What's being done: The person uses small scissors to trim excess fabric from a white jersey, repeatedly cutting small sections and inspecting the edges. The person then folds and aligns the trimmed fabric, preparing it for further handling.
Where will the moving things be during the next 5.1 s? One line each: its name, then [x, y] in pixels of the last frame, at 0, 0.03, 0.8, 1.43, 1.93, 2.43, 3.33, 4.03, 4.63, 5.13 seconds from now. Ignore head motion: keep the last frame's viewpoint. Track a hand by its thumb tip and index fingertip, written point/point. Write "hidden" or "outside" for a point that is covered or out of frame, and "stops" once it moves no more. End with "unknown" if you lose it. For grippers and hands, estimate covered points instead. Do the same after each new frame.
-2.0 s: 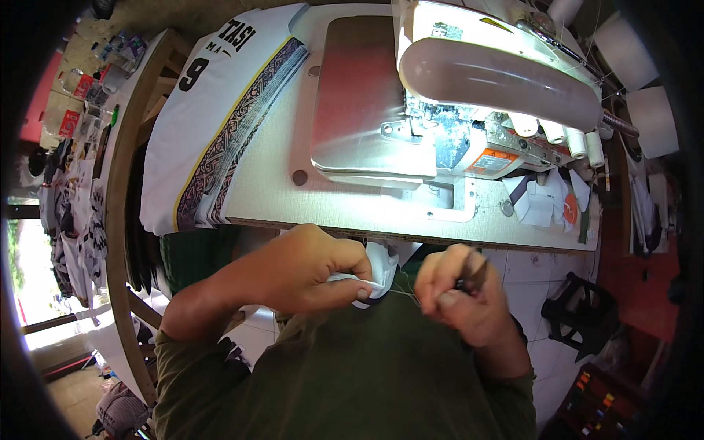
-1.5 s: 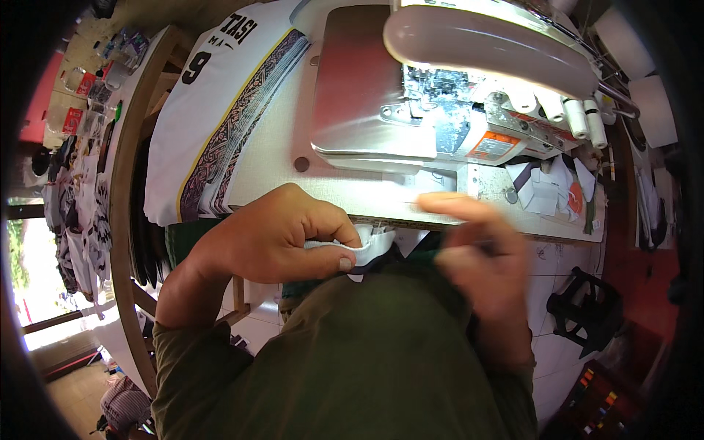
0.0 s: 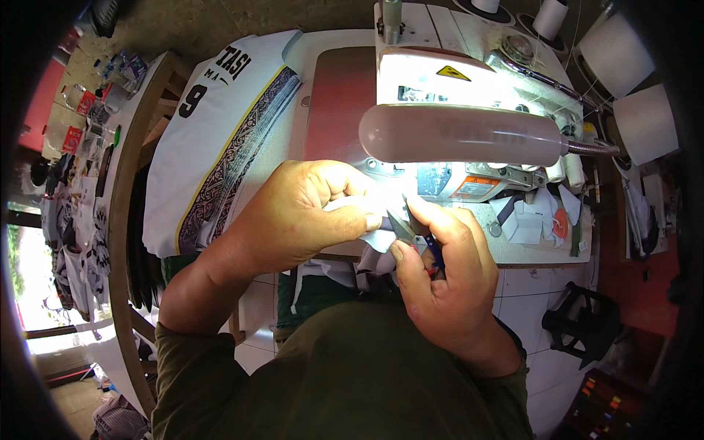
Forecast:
small thread snips with blue and red handles: [424, 239] [424, 239] [424, 238] [422, 237] [499, 243] [439, 245] [421, 248] [423, 245] [428, 246] [471, 255]
white jersey fabric piece with dark trim: [374, 225] [374, 225] [375, 230] [372, 234] [378, 243] [379, 243] [371, 245] [372, 244] [376, 248] [372, 259]
left hand: [376, 215]/[377, 210] [376, 215]/[377, 209] [378, 221]/[374, 222] [377, 223]/[374, 219] [371, 223]/[369, 224] [376, 229]/[375, 224] [371, 231]/[373, 228] [374, 232]/[368, 233] [377, 239]/[369, 234] [365, 246]/[358, 242]
right hand: [404, 247]/[420, 207] [404, 247]/[419, 207] [397, 247]/[417, 207] [395, 246]/[417, 207] [474, 261]/[514, 195] [405, 237]/[411, 221] [401, 258]/[417, 222] [395, 251]/[415, 216] [401, 259]/[418, 220] [425, 255]/[442, 219]

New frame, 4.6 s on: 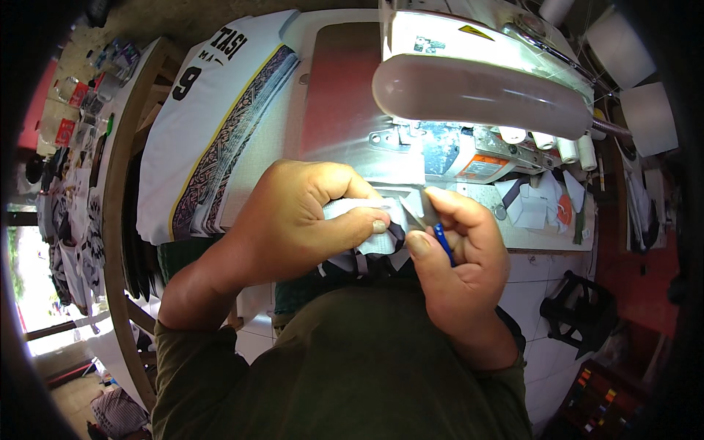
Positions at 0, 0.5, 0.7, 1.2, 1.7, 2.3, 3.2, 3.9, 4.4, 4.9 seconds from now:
small thread snips with blue and red handles: [435, 227] [480, 237] [424, 235] [451, 249] [571, 259] [417, 268] [426, 297] [457, 237] [479, 220] [483, 254]
white jersey fabric piece with dark trim: [380, 228] [375, 240] [371, 240] [350, 247] [335, 262] [368, 275] [362, 241] [381, 253] [397, 225] [403, 205]
left hand: [381, 218]/[372, 213] [368, 226]/[360, 222] [373, 235]/[364, 230] [375, 266]/[368, 258] [317, 274]/[306, 267] [361, 302]/[359, 278] [313, 251]/[316, 245] [351, 274]/[343, 259] [365, 230]/[363, 212] [354, 196]/[348, 182]
right hand: [406, 240]/[424, 199] [432, 236]/[450, 198] [405, 226]/[402, 202] [418, 258]/[417, 254] [558, 262]/[555, 262] [400, 276]/[397, 262] [399, 261]/[403, 258] [418, 243]/[423, 243] [435, 220]/[444, 217] [445, 221]/[467, 217]

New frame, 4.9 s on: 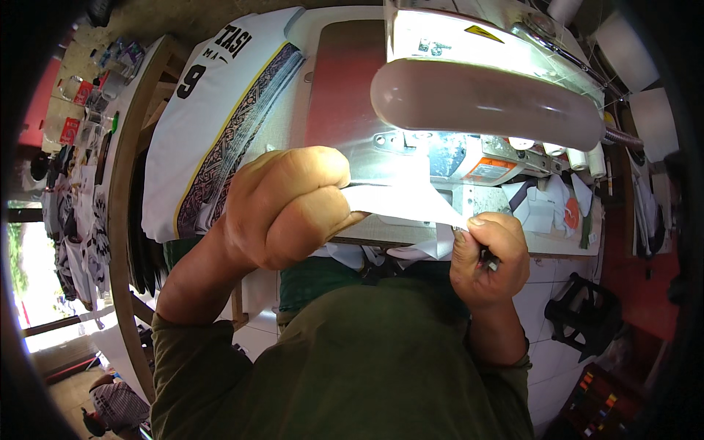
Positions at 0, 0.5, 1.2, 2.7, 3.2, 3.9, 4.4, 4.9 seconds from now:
small thread snips with blue and red handles: [487, 260] [480, 221] [439, 201] [482, 230] [431, 227] [453, 228] [437, 217] [436, 215]
white jersey fabric piece with dark trim: [407, 209] [393, 207] [388, 210] [393, 221] [370, 218] [389, 228] [387, 206] [386, 207]
left hand: [358, 199]/[352, 186] [384, 193]/[383, 180] [385, 191]/[392, 178] [384, 203]/[386, 204] [330, 189]/[340, 193] [377, 226]/[375, 204] [371, 186]/[376, 182] [368, 187]/[377, 183]
right hand: [450, 225]/[472, 222] [444, 221]/[473, 188] [420, 207]/[439, 178] [440, 213]/[466, 173] [392, 233]/[387, 224] [408, 222]/[413, 206] [414, 224]/[434, 180] [406, 221]/[432, 177]

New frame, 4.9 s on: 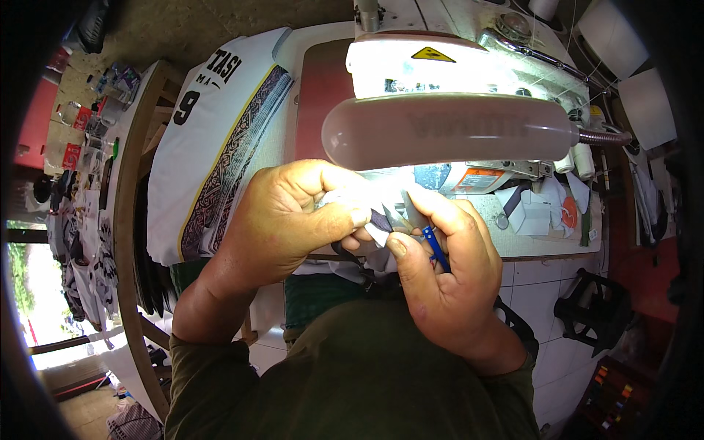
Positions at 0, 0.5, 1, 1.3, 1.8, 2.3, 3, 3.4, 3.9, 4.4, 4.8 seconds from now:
small thread snips with blue and red handles: [425, 231] [427, 237] [426, 234] [427, 231] [440, 235] [455, 238] [425, 242] [423, 239] [427, 238] [419, 238] [462, 265]
white jersey fabric piece with dark trim: [376, 225] [378, 227] [379, 227] [379, 228] [384, 237] [374, 256] [377, 238] [377, 237] [378, 237] [373, 231] [381, 238]
left hand: [357, 208]/[366, 202] [361, 210]/[367, 201] [362, 207]/[370, 206] [362, 210]/[369, 205] [362, 216]/[363, 212] [357, 237]/[356, 234] [370, 213]/[372, 212] [369, 212]/[370, 214] [370, 215]/[370, 217] [370, 220]/[366, 219] [369, 226]/[365, 222]
right hand: [396, 238]/[417, 194] [401, 242]/[420, 199] [398, 240]/[418, 198] [399, 237]/[419, 196] [419, 233]/[447, 189] [416, 235]/[444, 199] [397, 242]/[415, 199] [394, 241]/[415, 197] [396, 237]/[417, 193] [400, 237]/[424, 193] [405, 257]/[430, 221]

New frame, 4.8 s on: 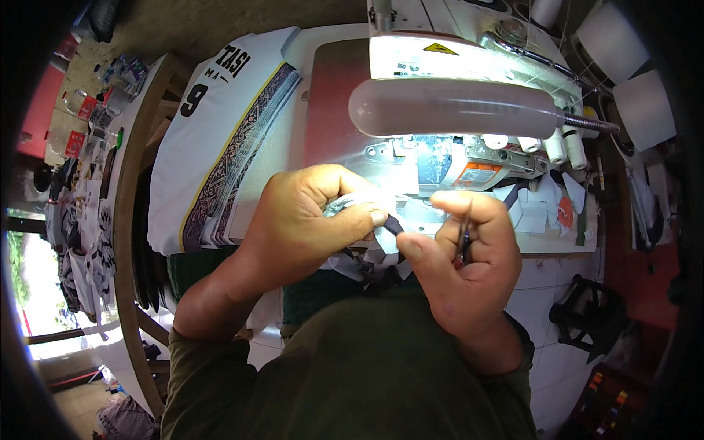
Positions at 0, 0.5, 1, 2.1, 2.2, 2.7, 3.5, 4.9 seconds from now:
small thread snips with blue and red handles: [463, 242] [522, 261] [463, 251] [377, 366] [357, 382] [561, 214] [553, 201] [553, 201]
white jersey fabric piece with dark trim: [384, 225] [379, 246] [373, 254] [395, 287] [384, 294] [350, 297] [349, 291] [365, 280]
left hand: [373, 213]/[368, 210] [379, 231]/[372, 219] [386, 246]/[376, 241] [326, 355]/[343, 347] [323, 368]/[337, 364] [307, 323]/[308, 307] [330, 313]/[324, 270] [340, 263]/[333, 259]
right hand: [407, 241]/[431, 208] [530, 235]/[512, 200] [434, 230]/[431, 209] [362, 371]/[369, 355] [358, 395]/[351, 375] [542, 213]/[556, 191] [359, 310]/[377, 294] [410, 244]/[401, 251]

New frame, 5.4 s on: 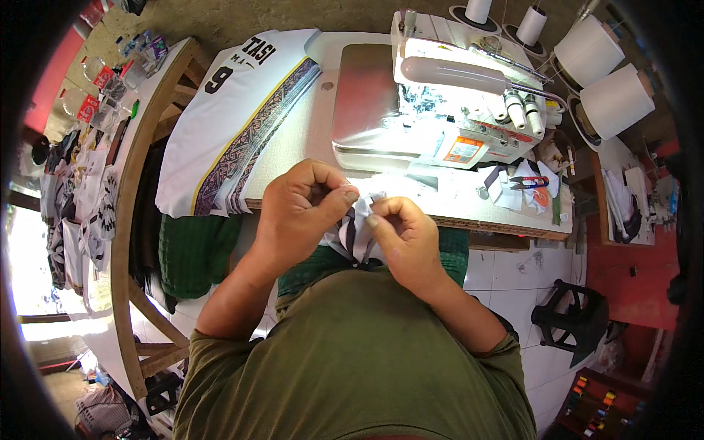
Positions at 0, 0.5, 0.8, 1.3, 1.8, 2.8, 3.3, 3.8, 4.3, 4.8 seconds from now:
small thread snips with blue and red handles: [529, 183] [529, 183] [529, 183] [529, 183] [529, 183] [524, 178] [543, 191] [452, 176] stops
white jersey fabric piece with dark trim: [361, 223] [357, 245] [364, 242] [390, 203] [418, 184] [405, 186] [407, 180] stops
left hand: [349, 194]/[340, 191] [333, 216]/[322, 212] [352, 233]/[345, 212] [388, 191]/[381, 183] [401, 181]/[402, 162] [388, 169]/[388, 158] [395, 162]/[404, 155] [403, 159]/[408, 152] [408, 157]/[412, 149] [404, 161]/[407, 154]
right hand: [365, 223]/[374, 210] [360, 232]/[357, 237] [368, 243]/[364, 236] [398, 192]/[396, 193] [426, 166]/[422, 164] [522, 193]/[519, 175] [541, 199]/[543, 176] [432, 191]/[442, 154] stops

